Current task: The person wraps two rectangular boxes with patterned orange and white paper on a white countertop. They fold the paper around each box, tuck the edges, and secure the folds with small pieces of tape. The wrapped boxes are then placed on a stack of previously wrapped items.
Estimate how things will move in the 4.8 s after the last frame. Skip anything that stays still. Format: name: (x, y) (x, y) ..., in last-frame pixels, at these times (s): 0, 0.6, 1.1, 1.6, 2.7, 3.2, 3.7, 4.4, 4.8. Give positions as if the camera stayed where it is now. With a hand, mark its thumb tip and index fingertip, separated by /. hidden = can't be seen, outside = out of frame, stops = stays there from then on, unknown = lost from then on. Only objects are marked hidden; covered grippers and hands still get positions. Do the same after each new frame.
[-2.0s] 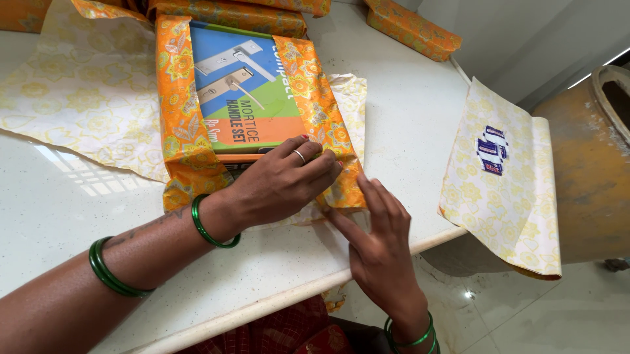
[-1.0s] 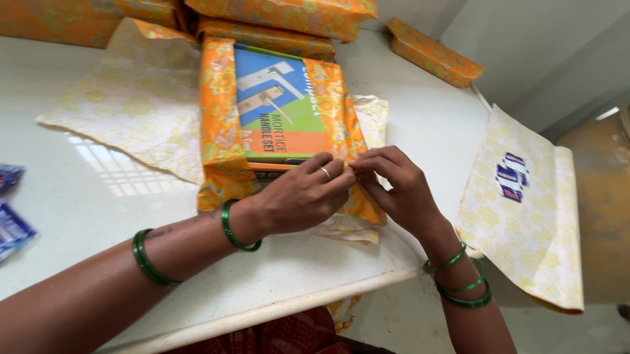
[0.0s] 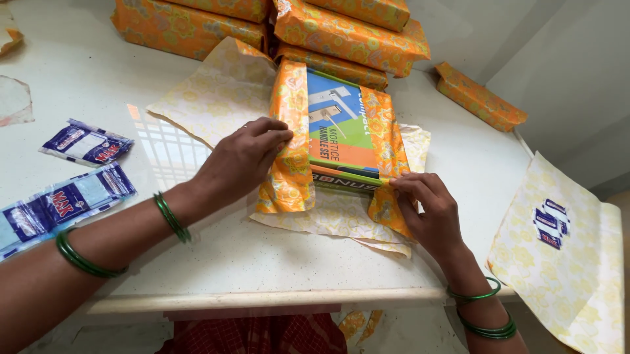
mortice handle set box in orange floral wrapping: (337, 136) (333, 133) (333, 131) (332, 131) (335, 127) (332, 124) (333, 128) (334, 124) (332, 123)
left hand: (281, 147)/(284, 136) (285, 169)/(295, 157) (262, 181)/(276, 180) (266, 189)/(283, 176) (282, 185)/(286, 182) (276, 182)/(288, 178) (271, 187)/(286, 180) (276, 198)/(285, 177) (281, 204)/(282, 178)
right hand: (399, 193)/(395, 183) (399, 195)/(394, 185) (399, 195)/(395, 184) (400, 195)/(394, 184) (400, 195)/(395, 185) (399, 196)/(396, 192) (409, 214)/(392, 202) (383, 194)/(390, 188) (388, 203)/(380, 192)

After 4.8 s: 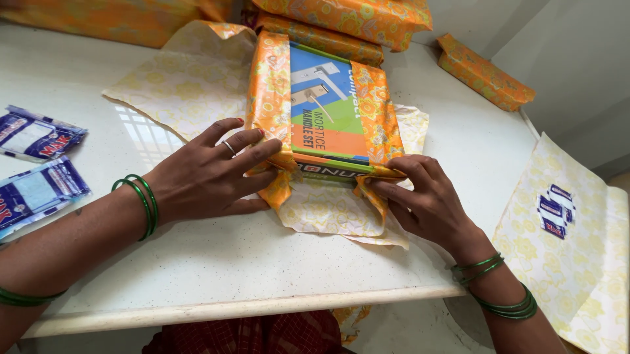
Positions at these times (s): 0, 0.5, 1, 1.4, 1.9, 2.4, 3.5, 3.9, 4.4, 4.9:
left hand: (266, 199)/(267, 171) (274, 201)/(272, 169) (274, 179)/(271, 170) (271, 180)/(271, 169) (270, 168)/(275, 158) (265, 171)/(281, 161) (277, 166)/(283, 151) (290, 165)/(282, 152) (292, 166)/(287, 154) (300, 159)/(287, 155)
right hand: (383, 195)/(374, 184) (366, 188)/(370, 180) (370, 223)/(370, 181) (383, 190)/(372, 184) (381, 183)/(383, 178) (386, 171)/(392, 169) (386, 175)/(383, 166) (377, 176)/(386, 170) (368, 177)/(383, 170) (366, 172)/(384, 165)

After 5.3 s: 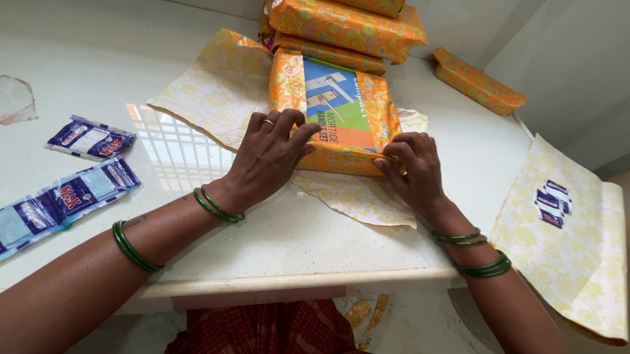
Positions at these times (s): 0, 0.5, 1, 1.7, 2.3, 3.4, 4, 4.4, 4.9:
mortice handle set box in orange floral wrapping: (331, 110) (332, 111) (342, 101) (316, 41) (314, 55) (439, 113) (432, 117) (435, 119) (439, 116)
left hand: (308, 149)/(312, 133) (320, 168)/(349, 148) (311, 138)/(342, 108) (253, 69)/(232, 16) (246, 76)/(239, 42) (405, 99)/(398, 95) (398, 89)/(387, 98) (400, 87)/(381, 105) (405, 91)/(392, 101)
right hand: (374, 161)/(386, 154) (376, 156)/(391, 148) (432, 132)/(444, 110) (385, 80)/(366, 67) (389, 84)/(362, 77) (480, 139)/(470, 136) (475, 130)/(460, 135) (484, 143)/(464, 147) (476, 145)/(464, 145)

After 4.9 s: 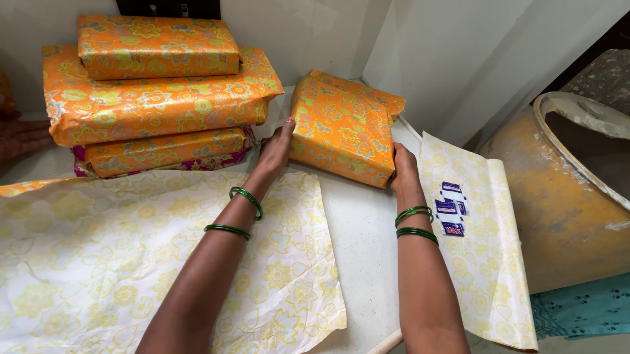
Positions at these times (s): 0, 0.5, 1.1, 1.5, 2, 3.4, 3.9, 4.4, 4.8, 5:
mortice handle set box in orange floral wrapping: (343, 128) (344, 131) (343, 128) (325, 141) stops
white and yellow floral paper sheet: (143, 261) (143, 261) (143, 261) (143, 261) (127, 310) (157, 288) (147, 305) (129, 317) (91, 348) outside
left hand: (290, 120)/(288, 126) (291, 132)/(280, 125) (289, 119)/(276, 105) (346, 317)/(347, 266) outside/(238, 310) (124, 279)/(97, 236) (129, 284)/(105, 241) (106, 294)/(88, 274) (41, 325)/(20, 282) outside
right hand: (394, 142)/(383, 144) (399, 144)/(395, 144) (440, 105)/(461, 86) (355, 108)/(350, 97) (254, 234)/(251, 221) (203, 286)/(195, 243) (211, 287)/(203, 245) (182, 278)/(170, 241) (142, 315)/(125, 279) (138, 322)/(118, 287)

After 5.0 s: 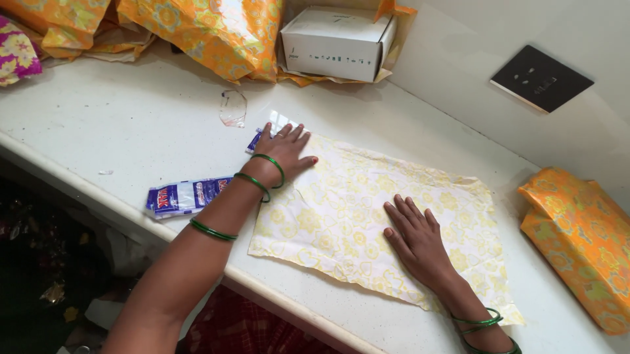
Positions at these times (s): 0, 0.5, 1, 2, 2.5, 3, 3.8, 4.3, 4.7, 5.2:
black and yellow box: hidden hidden hidden (217, 27) (196, 42) (212, 47) (256, 49) (246, 17) (352, 95) (389, 147)
large orange floral paper sheet: (207, 34) (207, 34) (207, 34) outside outside outside outside outside (307, 66) (307, 66)
left hand: (315, 159)/(308, 132) (308, 154)/(300, 127) (328, 161)/(324, 142) (302, 93)/(306, 91) (199, 56)/(178, 31) (219, 54)/(209, 29) (285, 65)/(223, 34) (187, 14)/(222, 45) (282, 126)/(297, 141) (341, 184)/(331, 177)

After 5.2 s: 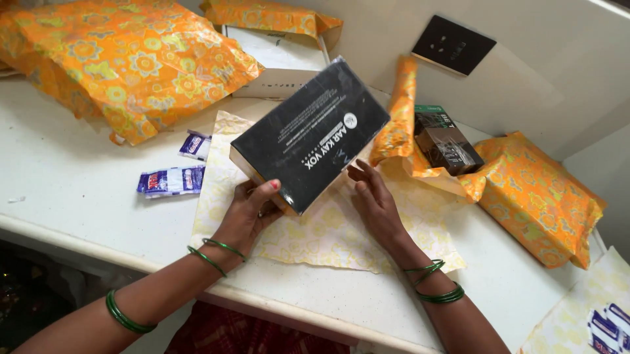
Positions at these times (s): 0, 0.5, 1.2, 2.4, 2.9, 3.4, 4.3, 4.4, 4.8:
white and yellow floral paper sheet: (320, 221) (320, 221) (320, 221) (337, 205) (335, 204) (326, 203) (300, 201) stops
black and yellow box: (310, 136) (255, 79) (137, 33) (143, 48) stops
small black and green box: (446, 141) (446, 141) (446, 141) (506, 99) (368, 173) (358, 178) (341, 183) stops
small orange floral paper sheet: (408, 143) (408, 143) (408, 143) (408, 143) (408, 143) (408, 143) (408, 143) (408, 143) (406, 119)
left hand: (274, 183)/(270, 176) (203, 143)/(219, 144) (203, 85)/(148, 67) (288, 189)/(289, 183) (259, 138)/(253, 116) (247, 135)/(249, 126) (253, 151)/(261, 128) stops
right hand: (357, 186)/(355, 165) (384, 170)/(387, 152) (373, 192)/(372, 177) (537, 149)/(545, 119) (379, 205)/(406, 175) (362, 223)/(383, 187) (376, 198)/(379, 177) (385, 181)/(394, 161) (423, 127)/(428, 132)

